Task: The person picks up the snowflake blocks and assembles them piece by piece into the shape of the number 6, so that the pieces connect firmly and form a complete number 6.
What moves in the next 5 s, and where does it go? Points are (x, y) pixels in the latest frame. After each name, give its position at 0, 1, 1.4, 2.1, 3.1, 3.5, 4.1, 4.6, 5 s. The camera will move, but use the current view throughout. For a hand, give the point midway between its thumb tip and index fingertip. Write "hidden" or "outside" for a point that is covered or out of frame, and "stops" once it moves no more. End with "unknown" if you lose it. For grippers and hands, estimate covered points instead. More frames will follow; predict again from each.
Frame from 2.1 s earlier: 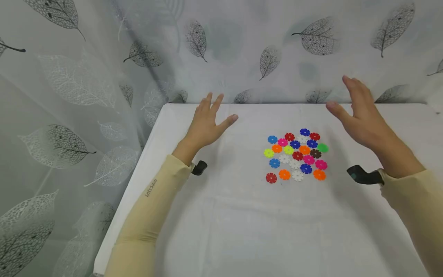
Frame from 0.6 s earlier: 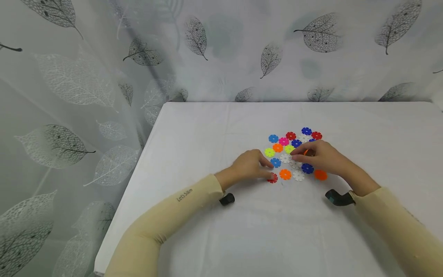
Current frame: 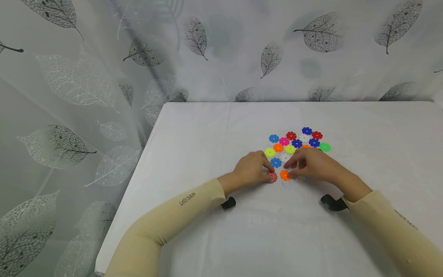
red snowflake block: (273, 177) (267, 159) stops
orange snowflake block: (285, 175) (285, 175) (280, 155) (278, 148) (276, 148) (275, 151) (275, 152) (273, 154) (272, 150)
left hand: (276, 177) (268, 157) (270, 154) (271, 151) (272, 151) (272, 153) (272, 153) (272, 154) (270, 151)
right hand: (289, 173) (288, 174) (284, 157) (283, 148) (281, 149) (280, 152) (280, 152) (279, 153) (277, 148)

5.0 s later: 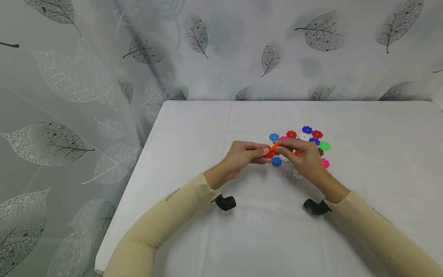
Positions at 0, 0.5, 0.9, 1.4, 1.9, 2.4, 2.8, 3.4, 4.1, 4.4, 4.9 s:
red snowflake block: (269, 154) (262, 156) (259, 149) (255, 146) (252, 143) (254, 144) (253, 145) (256, 148) (257, 150) (258, 150) (258, 154)
orange snowflake block: (273, 148) (268, 155) (263, 142) (257, 137) (259, 140) (260, 142) (260, 143) (262, 145) stops
light blue snowflake block: (276, 162) (276, 162) (276, 162) (276, 162) (276, 162) (276, 162) (276, 162) (276, 147) (272, 144) stops
left hand: (271, 149) (273, 149) (265, 141) (260, 137) (263, 141) (265, 143) (265, 143) (267, 147) (269, 150) stops
right hand: (278, 147) (275, 147) (287, 130) (285, 134) (278, 160) (278, 162) (278, 162) (279, 146) (278, 141) stops

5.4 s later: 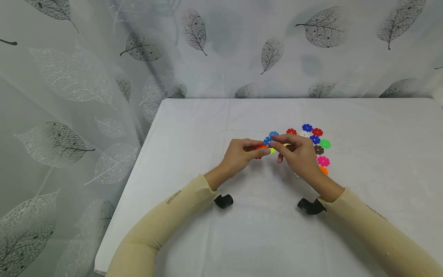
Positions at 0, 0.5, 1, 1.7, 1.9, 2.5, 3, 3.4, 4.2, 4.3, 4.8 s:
orange snowflake block: (307, 146) (307, 146) (307, 146) (307, 146) (307, 146) (307, 146) (299, 143) (283, 139) (278, 137) stops
left hand: (270, 148) (269, 143) (265, 139) (264, 138) (263, 138) (264, 139) (266, 140) (268, 142) stops
right hand: (273, 141) (278, 134) (304, 117) (324, 124) (316, 135) (311, 147) (303, 143) (287, 139) (284, 138) stops

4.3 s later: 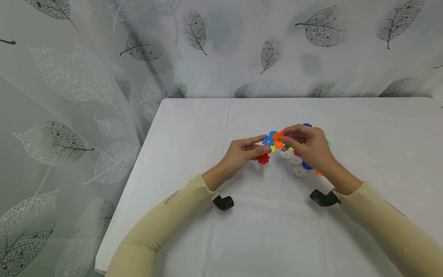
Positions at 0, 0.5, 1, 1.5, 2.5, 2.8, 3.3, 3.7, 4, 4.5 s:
red snowflake block: (263, 158) (265, 158) (265, 159) (265, 168) (258, 166) (260, 166) (266, 167) stops
orange snowflake block: hidden (266, 153) (266, 155) (266, 159) (255, 157) (256, 158) (261, 160) stops
light blue snowflake block: (269, 141) (270, 142) (270, 143) (270, 152) (255, 151) (254, 152) (258, 154) stops
orange snowflake block: (278, 136) (278, 136) (278, 138) (275, 144) (261, 141) (259, 140) (260, 140) stops
right hand: (284, 137) (284, 138) (283, 141) (280, 144) (302, 122) (301, 132) (298, 155) (296, 161) stops

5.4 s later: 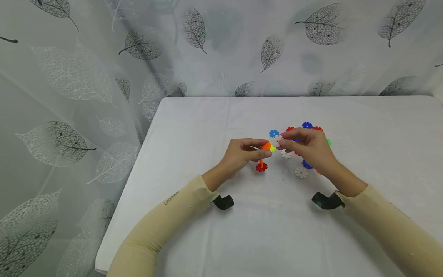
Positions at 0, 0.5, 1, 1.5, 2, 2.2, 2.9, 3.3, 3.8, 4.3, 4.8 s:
light blue snowflake block: hidden hidden (262, 160) (262, 162) (261, 159) (259, 155) stops
white snowflake block: (278, 142) (276, 142) (273, 144) (272, 145) (269, 142) (264, 137) stops
left hand: (270, 147) (271, 148) (273, 149) (274, 152) (271, 144) (267, 139) (263, 135) stops
right hand: (283, 141) (282, 141) (279, 142) (278, 144) (280, 136) (295, 124) (322, 121) (314, 134) (304, 148) (302, 153) (298, 150)

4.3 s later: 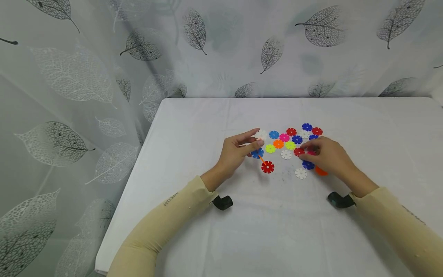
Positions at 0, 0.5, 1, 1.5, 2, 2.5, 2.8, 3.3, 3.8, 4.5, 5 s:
red snowflake block: (268, 167) (269, 168) (274, 173) (275, 175) (274, 178) (272, 178) (271, 179) (270, 183) (266, 176) (265, 173) (265, 167)
orange snowflake block: (262, 160) (264, 161) (268, 165) (269, 167) (268, 169) (267, 170) (267, 170) (266, 174) (261, 169) (261, 166) (262, 165)
light blue snowflake block: (258, 153) (259, 154) (264, 158) (265, 160) (264, 161) (264, 162) (264, 163) (262, 166) (256, 162) stops
orange snowflake block: hidden hidden hidden hidden hidden hidden hidden (266, 158) (260, 154) (259, 152) (258, 156)
white snowflake block: (261, 135) (263, 136) (268, 140) (269, 141) (270, 144) (270, 145) (270, 145) (269, 150) (259, 142) (260, 144) (259, 146)
red snowflake block: (299, 152) (293, 151) (282, 139) (280, 139) (280, 140) (279, 142) (278, 142) (277, 144) (267, 140) stops
left hand: (263, 135) (264, 136) (269, 140) (269, 142) (272, 145) (271, 146) (272, 145) (275, 145) (270, 139) (266, 138) (267, 142)
right hand: (302, 154) (299, 151) (287, 141) (285, 140) (285, 140) (285, 145) (284, 144) (284, 146) (303, 123) (332, 125) (323, 149)

